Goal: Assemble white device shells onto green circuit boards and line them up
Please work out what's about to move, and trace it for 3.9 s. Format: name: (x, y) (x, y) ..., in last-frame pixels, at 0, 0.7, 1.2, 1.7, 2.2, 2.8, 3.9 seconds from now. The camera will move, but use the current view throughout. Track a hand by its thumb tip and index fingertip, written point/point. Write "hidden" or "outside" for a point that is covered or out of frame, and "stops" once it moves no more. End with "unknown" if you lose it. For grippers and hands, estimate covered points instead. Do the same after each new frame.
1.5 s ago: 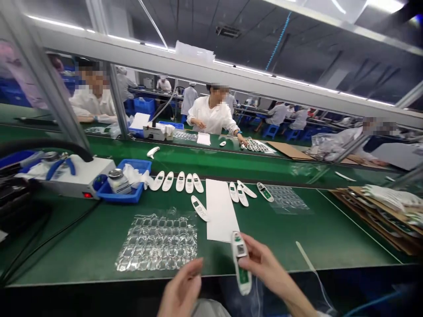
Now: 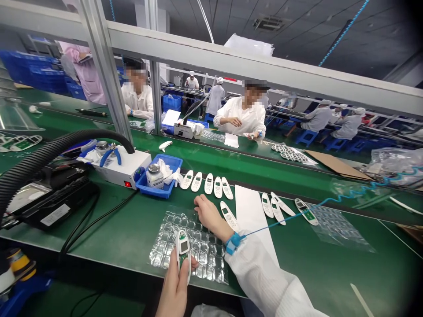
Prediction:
white device body with green circuit board: (183, 254) (181, 270) (183, 270) (181, 272) (185, 273) (176, 279) outside
white front shell: (229, 215) (230, 226) (200, 269) (198, 271) (202, 274) (194, 279) outside
left hand: (187, 254)/(185, 248) (201, 260)/(196, 262) (203, 268)/(196, 280) (200, 271)/(195, 281) (202, 273)/(197, 283) (193, 277)/(189, 283) outside
right hand: (196, 210)/(192, 208) (226, 214)/(221, 206) (218, 226)/(215, 230) (226, 227)/(225, 232) (209, 249)/(210, 258) (196, 261)/(205, 262) (19, 295)/outside

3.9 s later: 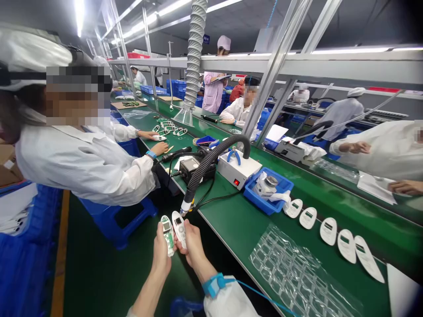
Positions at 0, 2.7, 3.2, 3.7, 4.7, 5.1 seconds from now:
white device body with green circuit board: (168, 236) hidden hidden outside outside outside
white front shell: (179, 231) hidden hidden outside outside outside
right hand: (184, 216)/(177, 231) outside outside outside outside outside

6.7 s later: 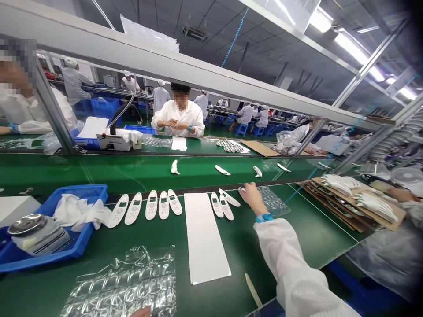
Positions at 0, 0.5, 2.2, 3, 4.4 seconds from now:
white device body with green circuit board: (243, 190) (211, 246) hidden outside outside
white front shell: (223, 170) (223, 170) (192, 172) outside hidden
right hand: (238, 191)/(238, 189) (215, 249)/(218, 257) (200, 174)/(203, 173) (142, 269)/(138, 278) outside

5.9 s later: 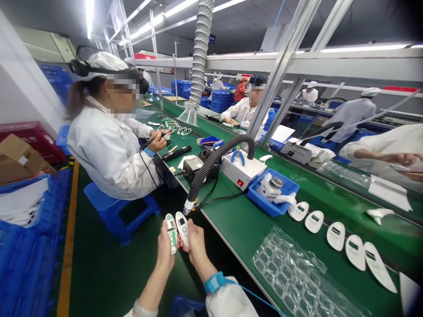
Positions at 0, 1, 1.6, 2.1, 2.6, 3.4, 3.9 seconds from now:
white device body with green circuit board: (171, 233) (202, 271) (242, 283) outside outside outside outside
white front shell: (182, 230) (235, 288) (248, 289) outside outside outside outside
left hand: (169, 219)/(178, 231) (206, 257)/(207, 251) (257, 288)/(243, 266) unknown
right hand: (188, 216)/(181, 233) (245, 280)/(226, 278) (252, 309)/(242, 280) outside outside outside outside

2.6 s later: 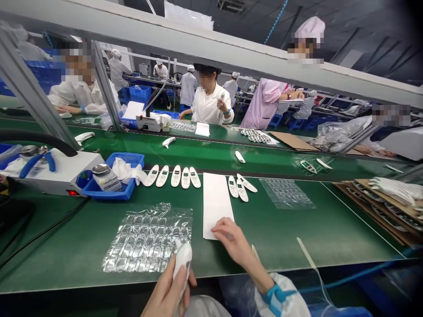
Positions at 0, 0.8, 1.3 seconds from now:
white device body with green circuit board: (162, 289) (201, 245) (193, 254)
white front shell: (165, 289) (201, 245) (193, 254)
right hand: (211, 236)/(207, 238) (217, 228)/(220, 234) (196, 234)/(199, 241)

